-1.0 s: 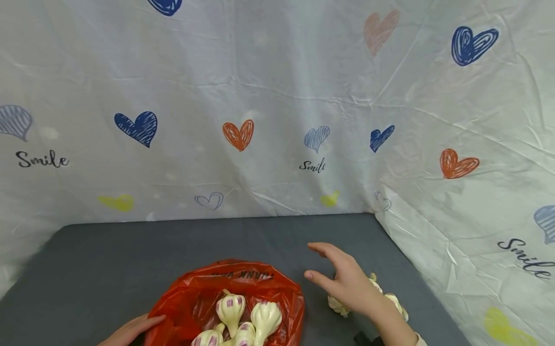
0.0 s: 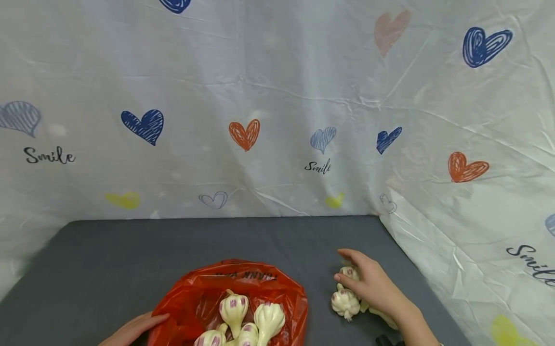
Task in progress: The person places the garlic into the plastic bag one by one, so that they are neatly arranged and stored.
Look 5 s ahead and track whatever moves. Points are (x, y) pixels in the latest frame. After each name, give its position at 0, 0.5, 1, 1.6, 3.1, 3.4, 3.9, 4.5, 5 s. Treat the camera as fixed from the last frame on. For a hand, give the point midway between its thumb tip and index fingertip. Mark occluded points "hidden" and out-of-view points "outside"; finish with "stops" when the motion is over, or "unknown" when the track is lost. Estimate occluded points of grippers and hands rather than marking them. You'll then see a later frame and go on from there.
white garlic bulb with purple streaks: (349, 275) (350, 273) (350, 274) (350, 271) (350, 261) (348, 259) (338, 260) (328, 266) (322, 269)
right hand: (334, 263) (339, 268) (340, 271) (340, 268) (342, 258) (339, 256) (329, 257) (320, 264) (315, 267)

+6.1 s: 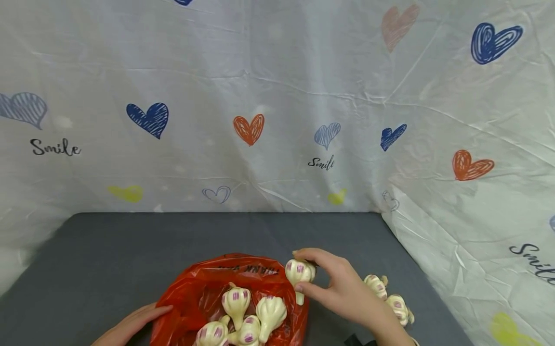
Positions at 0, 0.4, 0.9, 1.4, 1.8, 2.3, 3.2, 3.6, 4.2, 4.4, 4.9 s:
white garlic bulb with purple streaks: (300, 273) (286, 279) (275, 284) (267, 290) (264, 293) (260, 299) stops
right hand: (291, 273) (278, 279) (266, 284) (257, 291) (256, 292) (256, 291) (259, 288) (263, 286) (280, 279) (287, 276) (311, 272)

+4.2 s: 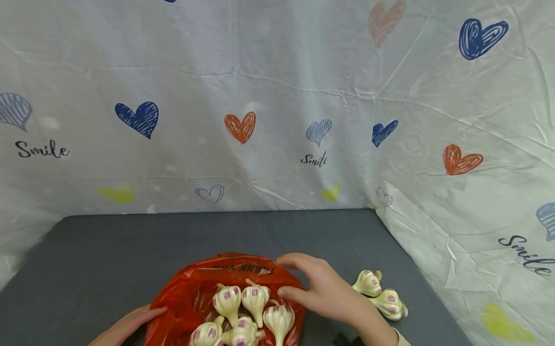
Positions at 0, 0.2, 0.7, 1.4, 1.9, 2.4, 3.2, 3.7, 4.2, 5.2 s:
left hand: (156, 323) (156, 323) (155, 323) (152, 331) (155, 333) stops
right hand: (274, 277) (281, 274) (305, 269) (322, 278) (324, 281) (325, 286) (328, 294) (328, 294) (328, 294) (330, 288)

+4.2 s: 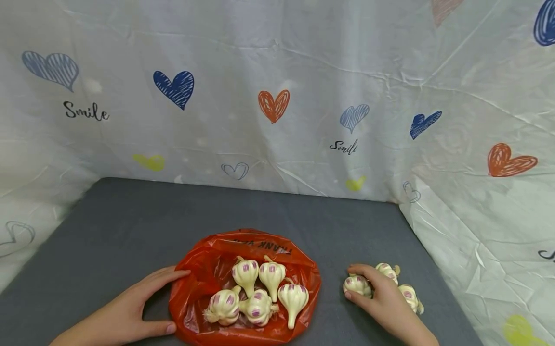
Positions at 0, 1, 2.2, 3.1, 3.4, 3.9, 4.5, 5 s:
white garlic bulb with purple streaks: (356, 286) (359, 282) (349, 263) (336, 258) (334, 256) (324, 256) (316, 255) (305, 255)
right hand: (343, 282) (346, 276) (336, 258) (324, 254) (322, 253) (311, 254) (304, 255) (293, 255)

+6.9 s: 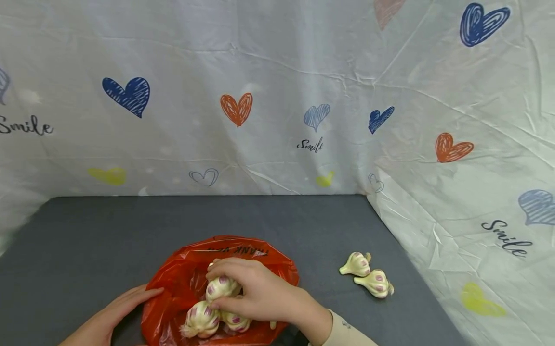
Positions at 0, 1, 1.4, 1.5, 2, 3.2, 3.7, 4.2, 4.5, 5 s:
white garlic bulb with purple streaks: (222, 288) (218, 297) stops
right hand: (206, 296) (203, 300) (203, 301) (203, 300) (203, 300) (218, 286) (222, 281) (231, 271) (241, 266) (255, 261)

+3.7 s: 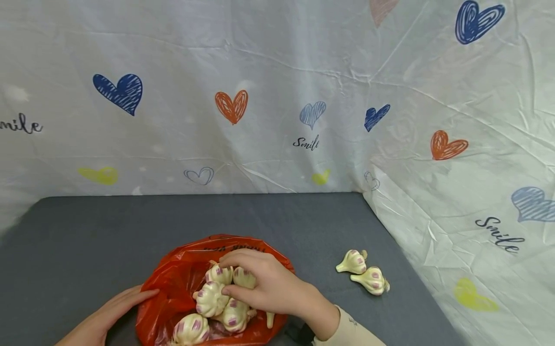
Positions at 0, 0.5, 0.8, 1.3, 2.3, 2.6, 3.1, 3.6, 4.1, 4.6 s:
right hand: (218, 281) (227, 271) (237, 265) (251, 260) (277, 256) (289, 255) (306, 254) (315, 255) (323, 255) (330, 254)

